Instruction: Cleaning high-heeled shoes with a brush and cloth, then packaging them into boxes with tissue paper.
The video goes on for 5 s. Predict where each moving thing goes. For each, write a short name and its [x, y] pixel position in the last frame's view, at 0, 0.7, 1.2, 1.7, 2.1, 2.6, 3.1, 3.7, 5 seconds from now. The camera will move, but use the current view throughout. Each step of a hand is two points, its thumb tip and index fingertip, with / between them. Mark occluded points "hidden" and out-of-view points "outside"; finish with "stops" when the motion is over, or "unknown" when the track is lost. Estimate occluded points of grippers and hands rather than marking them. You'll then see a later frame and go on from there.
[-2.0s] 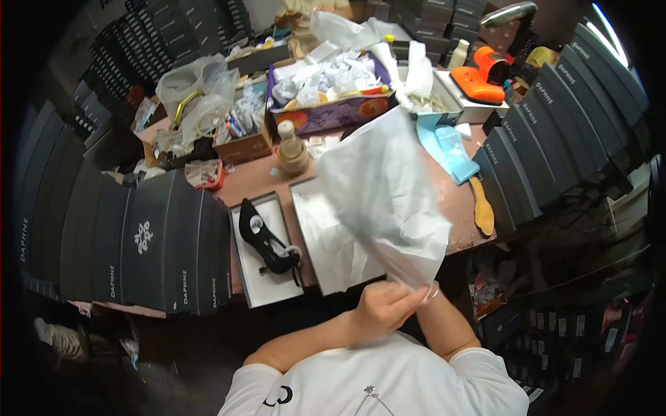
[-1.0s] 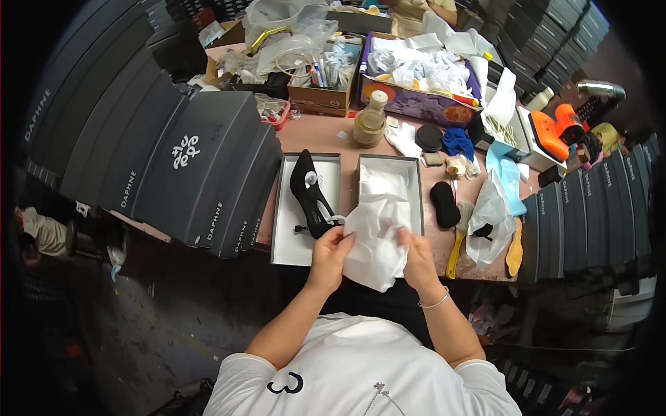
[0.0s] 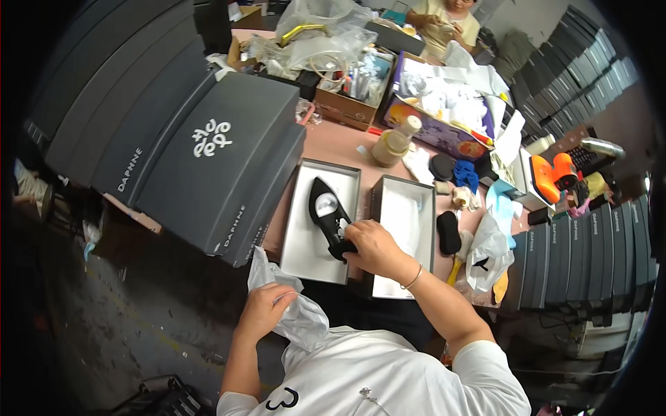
black high-heeled shoe: [331, 218] [347, 216] [459, 272] [432, 264] [426, 241] [429, 236] [358, 230] [495, 271] hidden
white shoe dust bag: [288, 304] [308, 261] [453, 205] [433, 217] [437, 220] [445, 238] [375, 240] [496, 274] hidden
left hand: [294, 295]/[290, 290] [251, 234]/[255, 226] [420, 202]/[427, 193] [423, 227]/[421, 223] [431, 272]/[444, 263] [440, 310]/[455, 305] [338, 258]/[347, 245] [398, 253]/[395, 230] [393, 266]/[393, 252]
right hand: [344, 259]/[349, 243] [355, 243]/[356, 226] [509, 302]/[468, 285] [469, 276]/[453, 268] [425, 270]/[424, 253] [431, 268]/[424, 247] [341, 281]/[348, 247] [479, 302]/[474, 285] unknown

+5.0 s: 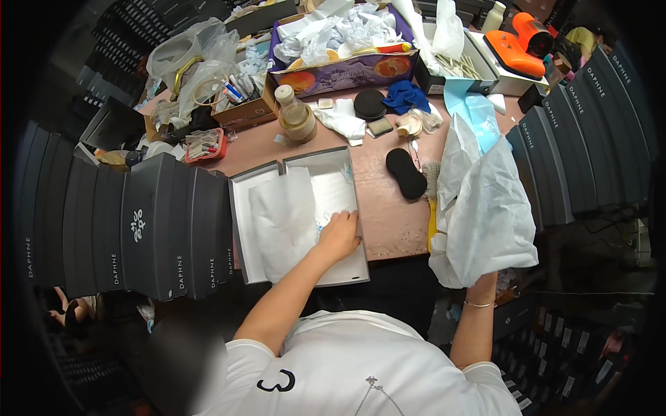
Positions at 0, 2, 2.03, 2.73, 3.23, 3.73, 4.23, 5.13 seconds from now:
black high-heeled shoe: [461, 180] [461, 180] [461, 180] [461, 180] [461, 180] [444, 220] [214, 209] [337, 204]
white shoe dust bag: [459, 179] [459, 179] [459, 179] [459, 179] [459, 179] [452, 240] [218, 216] [336, 207]
black high-heeled shoe: hidden [337, 214] [338, 216] [332, 213] [327, 211] [323, 205] stops
white shoe dust bag: hidden [338, 216] [339, 218] [333, 215] [329, 214] [322, 205] stops
white tissue paper sheet: [283, 222] [281, 226] [275, 228] [297, 211] [316, 199] [306, 202] stops
left hand: [354, 236]/[350, 220] [266, 245]/[281, 246] [258, 242]/[273, 240] [287, 240]/[283, 215] [345, 226]/[339, 198] [355, 179]/[376, 178] [214, 248]/[170, 204] [339, 204]/[332, 194]

